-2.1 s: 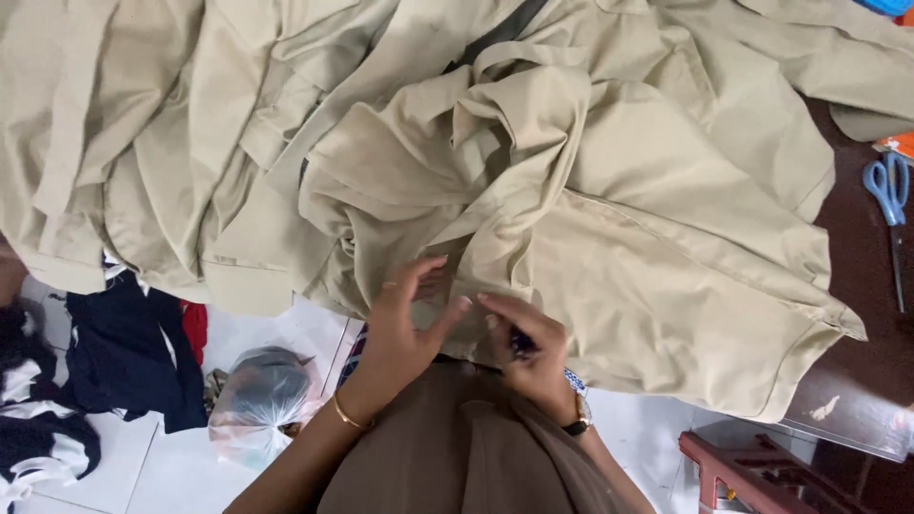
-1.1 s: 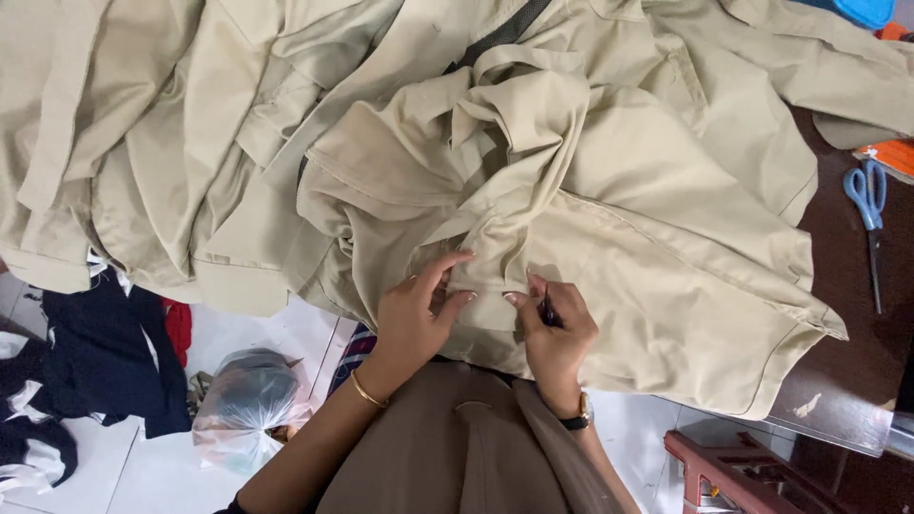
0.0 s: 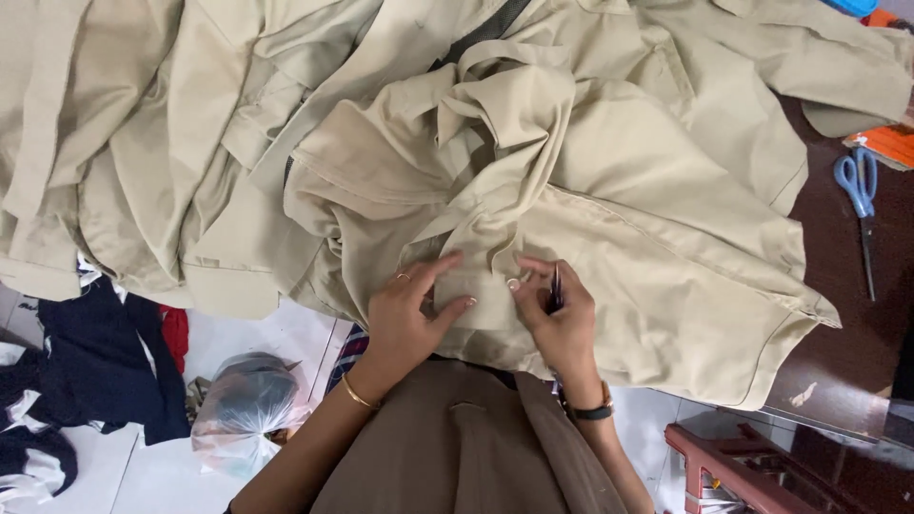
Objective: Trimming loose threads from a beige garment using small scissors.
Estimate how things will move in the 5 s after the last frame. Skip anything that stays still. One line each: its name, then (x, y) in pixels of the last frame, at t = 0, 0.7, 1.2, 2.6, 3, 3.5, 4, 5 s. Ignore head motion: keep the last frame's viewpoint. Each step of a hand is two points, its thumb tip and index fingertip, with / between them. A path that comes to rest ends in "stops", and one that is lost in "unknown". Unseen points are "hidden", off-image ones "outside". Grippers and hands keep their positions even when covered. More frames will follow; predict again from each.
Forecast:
small dark thread snips: (556, 290) (554, 293) (539, 289) (517, 300) (517, 303) (511, 293) (504, 293) (503, 294)
left hand: (475, 294)/(463, 249) (492, 278)/(479, 300) (492, 283)/(485, 295) (463, 293)/(466, 269) (466, 297)/(467, 269) (445, 282)/(434, 271) (436, 304)/(436, 306) (398, 296)/(402, 294)
right hand: (518, 284)/(523, 269) (534, 292)/(537, 279) (515, 286)/(528, 277) (497, 297)/(519, 295) (497, 296)/(515, 297) (494, 287)/(500, 275) (487, 288)/(490, 277) (485, 288)/(489, 279)

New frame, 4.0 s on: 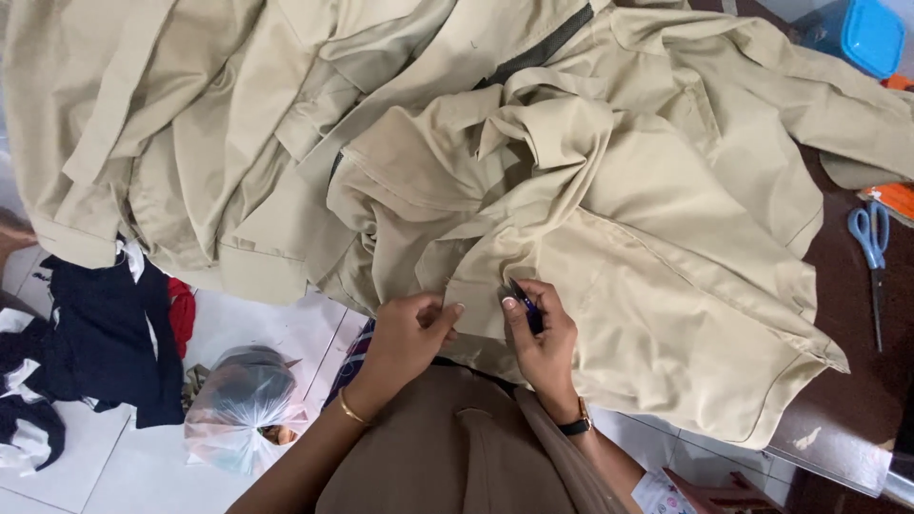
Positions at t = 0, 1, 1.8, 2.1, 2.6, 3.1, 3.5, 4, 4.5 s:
small dark thread snips: (526, 304) (525, 305) (511, 312) (477, 302) (468, 296) (469, 296) (470, 298) (521, 302) (585, 316)
beige long-sleeved shirt: (563, 246) (566, 245) (565, 247) (562, 248) (561, 248) (565, 246) (566, 245) (568, 242) (588, 245)
left hand: (458, 309)/(457, 311) (423, 297)/(427, 296) (451, 293)/(451, 284) (450, 297)/(450, 290) (451, 298)/(449, 291) (453, 299)/(454, 293) (449, 296)/(449, 287) (477, 314)/(465, 296) (539, 303)/(547, 302)
right hand: (510, 298)/(513, 287) (508, 298)/(512, 289) (489, 305)/(507, 296) (468, 303)/(479, 291) (462, 300)/(473, 294) (466, 298)/(474, 297) (468, 301)/(477, 298) (505, 301)/(516, 293) (564, 322)/(578, 306)

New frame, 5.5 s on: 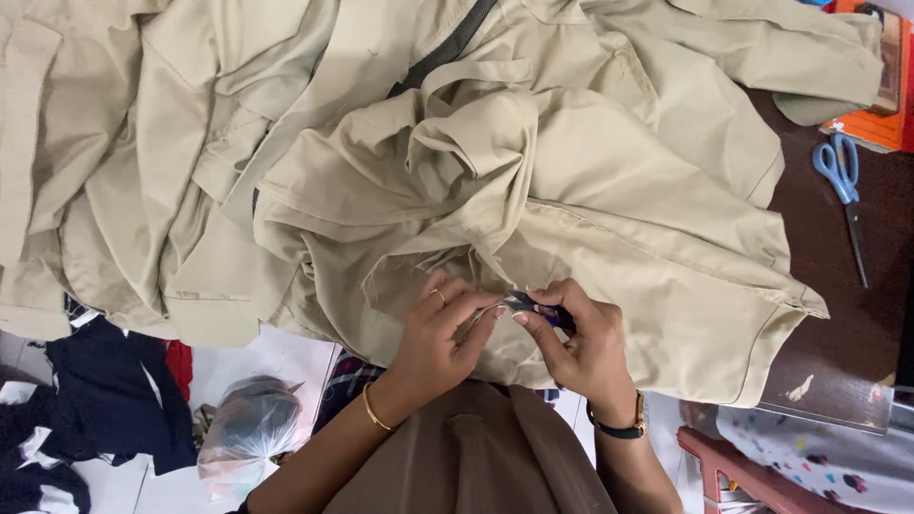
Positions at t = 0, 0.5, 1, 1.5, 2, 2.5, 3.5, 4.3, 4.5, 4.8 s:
small dark thread snips: (540, 308) (534, 302) (532, 302) (537, 308) (545, 311) (553, 313) (557, 317) (557, 317) (569, 312) (542, 313)
left hand: (498, 305)/(505, 303) (500, 305)/(502, 295) (496, 303)/(502, 294) (505, 304)/(504, 291) (507, 299)/(511, 287) (501, 303)/(506, 294) (503, 305)/(502, 324) (497, 309)/(499, 329) (490, 303)/(498, 303) (498, 310)/(497, 297)
right hand: (518, 310)/(532, 300) (514, 301)/(532, 291) (512, 301)/(529, 295) (518, 309)/(535, 299) (527, 304)/(536, 302) (528, 310)/(542, 304) (534, 318)/(547, 314) (532, 314)/(541, 311) (548, 314)/(555, 293) (520, 315)/(533, 300)

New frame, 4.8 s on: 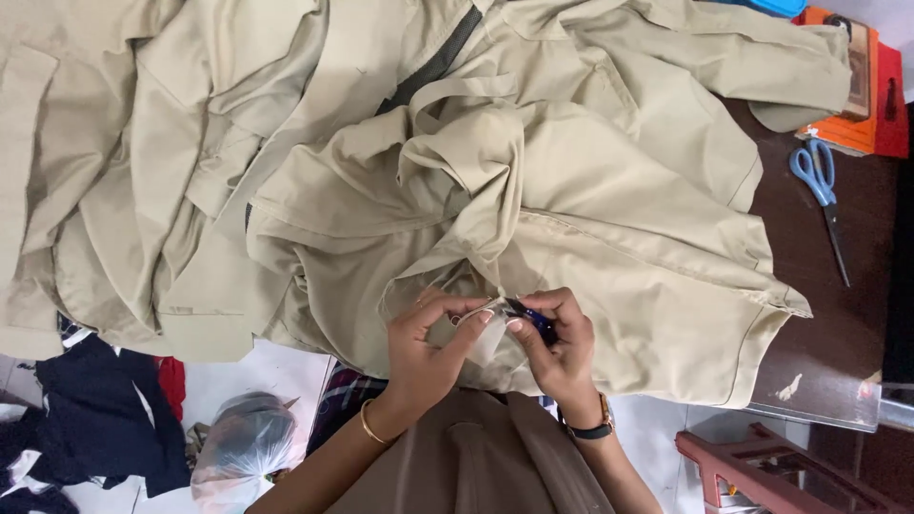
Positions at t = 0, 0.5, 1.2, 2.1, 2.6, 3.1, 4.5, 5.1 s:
left hand: (488, 314)/(486, 302) (488, 314)/(487, 302) (486, 312)/(491, 302) (488, 311)/(495, 299) (491, 309)/(498, 295) (441, 291)/(446, 283) (488, 303)/(496, 295) (495, 304)/(490, 285)
right hand: (510, 320)/(522, 304) (510, 314)/(519, 307) (515, 315)/(522, 310) (510, 311)/(524, 305) (515, 305)/(526, 303) stops

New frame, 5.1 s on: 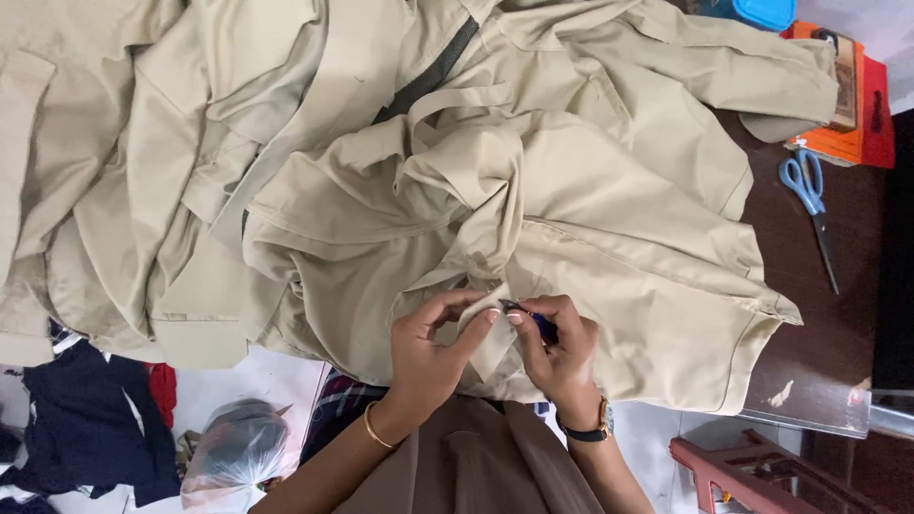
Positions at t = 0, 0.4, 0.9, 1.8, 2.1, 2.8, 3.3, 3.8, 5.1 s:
small dark thread snips: (533, 317) (535, 328) (545, 336) (573, 316) (546, 321) (584, 305) (549, 322) (541, 319) (541, 319)
left hand: (492, 312)/(487, 292) (491, 313)/(486, 328) (495, 322)/(488, 336) (508, 322)/(506, 340) (533, 347)/(523, 338) (513, 302)/(509, 295) stops
right hand: (512, 312)/(522, 309) (513, 332)/(529, 318) (523, 334)/(533, 331) (574, 315)/(564, 314) (520, 320)/(512, 314) (544, 293)/(549, 286) (533, 322)/(542, 322) (527, 321)/(538, 317) (527, 319)/(532, 331)

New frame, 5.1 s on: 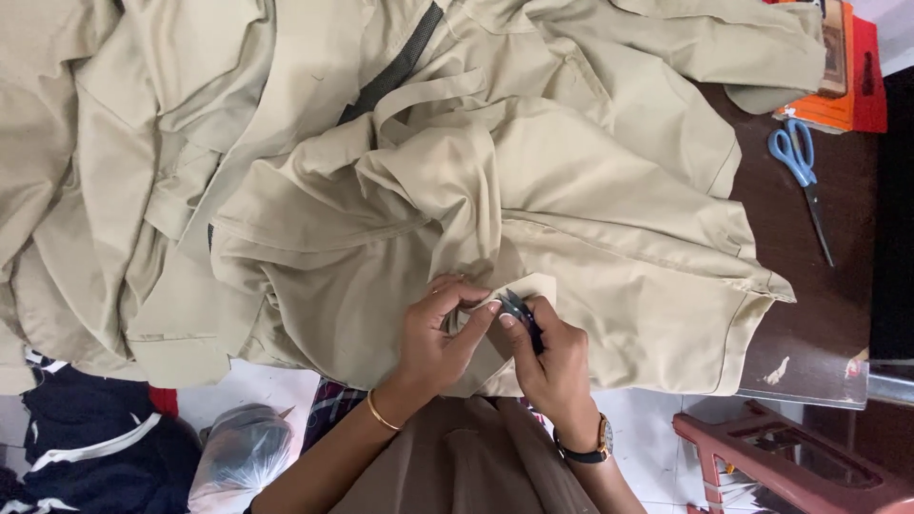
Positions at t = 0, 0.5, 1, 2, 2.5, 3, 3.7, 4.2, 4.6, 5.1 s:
small dark thread snips: (523, 317) (519, 316) (526, 317) (532, 322) (560, 322) (570, 306) (553, 312) (528, 329) (525, 329) (518, 330)
left hand: (491, 305)/(490, 300) (496, 304)/(490, 296) (501, 306)/(498, 296) (489, 306)/(493, 312) (495, 317)/(495, 287) (383, 247)/(391, 276) (491, 295)/(482, 287) (495, 304)/(494, 310) (492, 306)/(488, 316) (485, 308)/(486, 317)
right hand: (508, 319)/(515, 329) (505, 316)/(512, 330) (511, 315)/(512, 332) (519, 325)/(524, 338) (518, 319)/(524, 320) (539, 303)/(538, 315) (525, 304)/(525, 297) (512, 330)/(514, 338) (508, 332)/(509, 342) (505, 328)/(507, 348)

